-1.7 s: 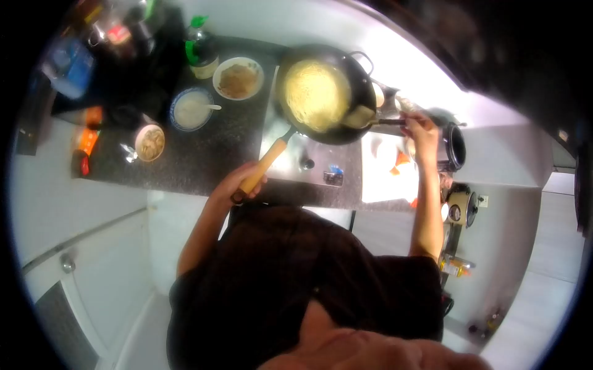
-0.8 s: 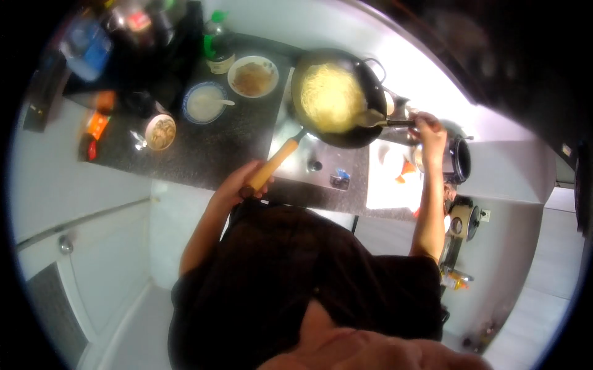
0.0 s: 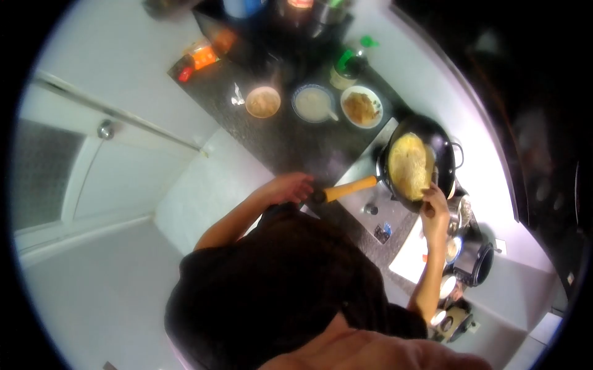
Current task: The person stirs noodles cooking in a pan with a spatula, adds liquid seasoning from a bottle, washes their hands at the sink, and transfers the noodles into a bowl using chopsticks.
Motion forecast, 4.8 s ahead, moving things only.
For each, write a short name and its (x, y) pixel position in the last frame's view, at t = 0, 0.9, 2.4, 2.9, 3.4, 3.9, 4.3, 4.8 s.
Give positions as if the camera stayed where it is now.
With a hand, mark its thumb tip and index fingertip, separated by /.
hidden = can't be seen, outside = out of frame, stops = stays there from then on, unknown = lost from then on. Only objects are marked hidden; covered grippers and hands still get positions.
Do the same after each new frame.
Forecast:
metal spatula with dark handle: (432, 183) (436, 204) (427, 176) (427, 179) (417, 190) (447, 238) (450, 246) (445, 242)
small tan bowl of sliced food: (263, 102) (263, 102) (269, 118) stops
orange and clear seasoning pouch: (202, 55) (202, 55) (208, 58) (200, 67) (340, 111) (393, 166) (403, 178) (396, 174)
left hand: (304, 177)/(311, 179) (254, 107)/(255, 103) (204, 55)/(200, 61) (188, 61)/(193, 60) (355, 113)/(357, 122) (406, 172)/(403, 176) (419, 187)/(415, 191) (413, 180)/(408, 184)
right hand: (428, 206)/(428, 199) (451, 246)/(455, 241) (452, 222)/(450, 216) (447, 222)/(446, 213) (438, 248)/(440, 241) (443, 280)/(448, 276) stops

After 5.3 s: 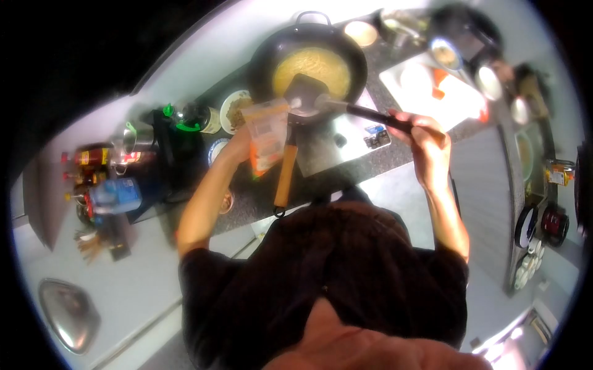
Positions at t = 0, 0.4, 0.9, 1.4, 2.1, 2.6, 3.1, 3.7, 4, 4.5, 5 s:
metal spatula with dark handle: (354, 109) (346, 106) (336, 101) (330, 100) (333, 88) (327, 83) (318, 94) (291, 92) (315, 85) (281, 65) (267, 106)
orange and clear seasoning pouch: (266, 135) (267, 135) (259, 132) (252, 128) (257, 126) (186, 200) (169, 221) stops
left hand: (274, 123)/(281, 123) (269, 126)/(276, 123) (264, 120)/(268, 115) (257, 116)/(265, 111) (246, 124)/(247, 115) (176, 206)/(178, 200) (166, 230)/(166, 229) (168, 232)/(168, 227) (196, 215)/(194, 209) (183, 149)/(179, 142) (186, 121)/(185, 121)
right hand: (420, 131)/(413, 122) (412, 123)/(405, 114) (411, 113)/(403, 103) (404, 113)/(397, 103) (406, 106)/(401, 96) (367, 87)/(362, 82) (348, 70)/(348, 67) (312, 71)/(309, 67) (332, 66)/(334, 60) (302, 58)/(292, 48) (287, 152)/(276, 147)

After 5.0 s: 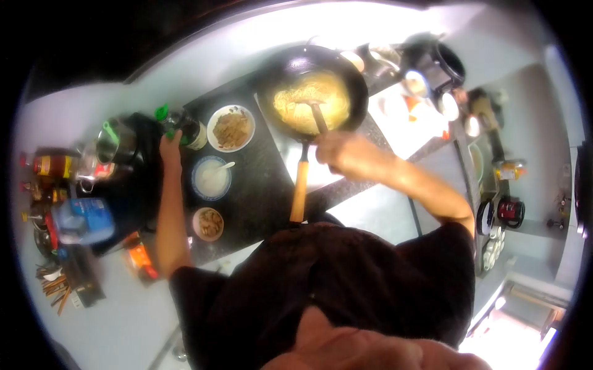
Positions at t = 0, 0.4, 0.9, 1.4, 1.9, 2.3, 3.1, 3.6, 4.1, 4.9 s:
metal spatula with dark handle: (320, 120) (331, 122) (361, 86) (369, 107) (387, 123) (389, 120) (379, 119) (370, 120) (387, 118) (362, 99)
dark sauce bottle with green cap: (185, 129) (185, 123) (187, 112) (259, 120) (302, 115) (300, 112) (283, 115) (274, 120) (254, 114) (187, 121)
left hand: (179, 130)/(177, 130) (177, 117)/(177, 115) (173, 109)/(173, 106) (259, 113)/(250, 110) (310, 115)/(301, 105) (308, 112)/(302, 101) (291, 114)/(280, 103) (284, 116)/(273, 107) (257, 104)/(246, 102) (178, 112)/(175, 112)
right hand: (336, 166)/(329, 161) (349, 149)/(340, 144) (382, 95)/(378, 87) (416, 134)/(411, 127) (423, 156)/(423, 149) (425, 150)/(426, 144) (420, 149)/(420, 142) (410, 148)/(410, 140) (407, 143)/(404, 134) (379, 105)/(376, 97)

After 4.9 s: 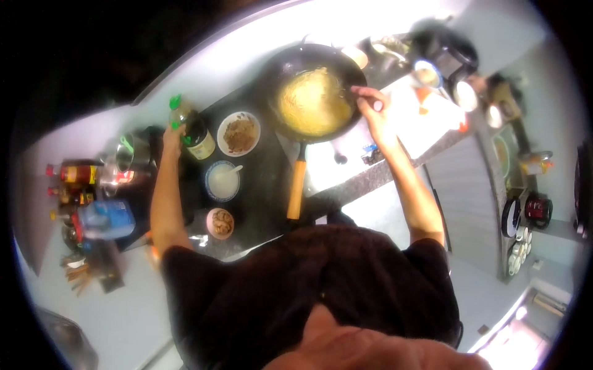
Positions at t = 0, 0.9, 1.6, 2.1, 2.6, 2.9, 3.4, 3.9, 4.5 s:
metal spatula with dark handle: (348, 95) (306, 112) (286, 113) stops
left hand: (184, 124)/(182, 124) (228, 161)/(221, 154) (304, 225)/(312, 219) (405, 236)/(401, 238) (449, 225)/(446, 227) (467, 237)/(465, 237) (487, 287)/(485, 287) (488, 323)/(485, 322) (488, 326)/(486, 325)
right hand: (362, 100)/(359, 92) (299, 155)/(294, 147) (422, 274)/(424, 266) (430, 324)/(433, 318) (454, 319)/(457, 313) (463, 326)/(465, 323) outside outside outside

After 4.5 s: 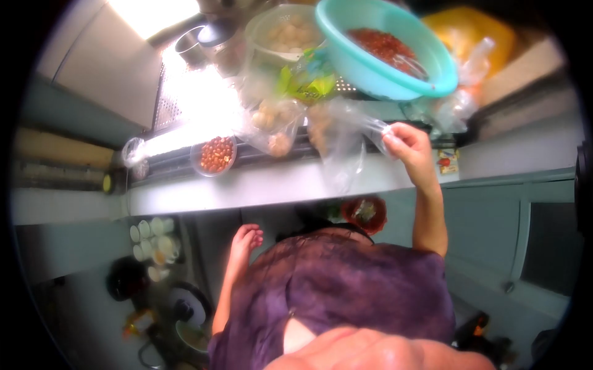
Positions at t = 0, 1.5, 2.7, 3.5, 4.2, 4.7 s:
clear plastic bag of ginger: (341, 139) (272, 209) hidden hidden hidden hidden
left hand: (254, 231)/(258, 227) (241, 277)/(242, 271) (272, 360)/(270, 358) (299, 366)/(295, 365) outside outside
right hand: (387, 139)/(383, 140) (223, 241)/(220, 245) outside outside outside outside

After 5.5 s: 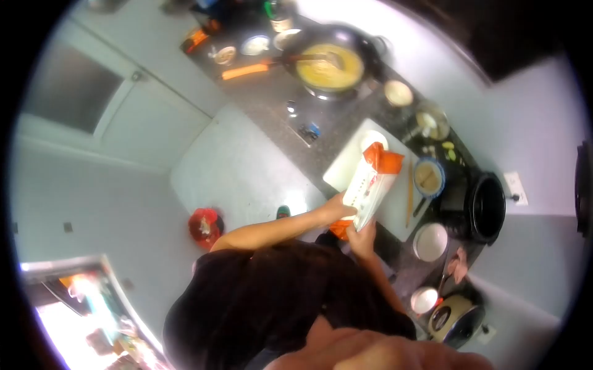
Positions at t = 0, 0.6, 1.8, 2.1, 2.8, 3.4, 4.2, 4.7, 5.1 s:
orange and white noodle package: (368, 190) (213, 124) (144, 6) outside hidden hidden hidden hidden hidden
left hand: (357, 211)/(363, 196) (213, 145)/(215, 135) (124, 15)/(131, 13) outside unknown
right hand: (353, 225)/(363, 206) (183, 147)/(186, 135) outside outside (129, 1)/(129, 5) outside outside (172, 117)/(180, 114) (174, 198)/(184, 200)

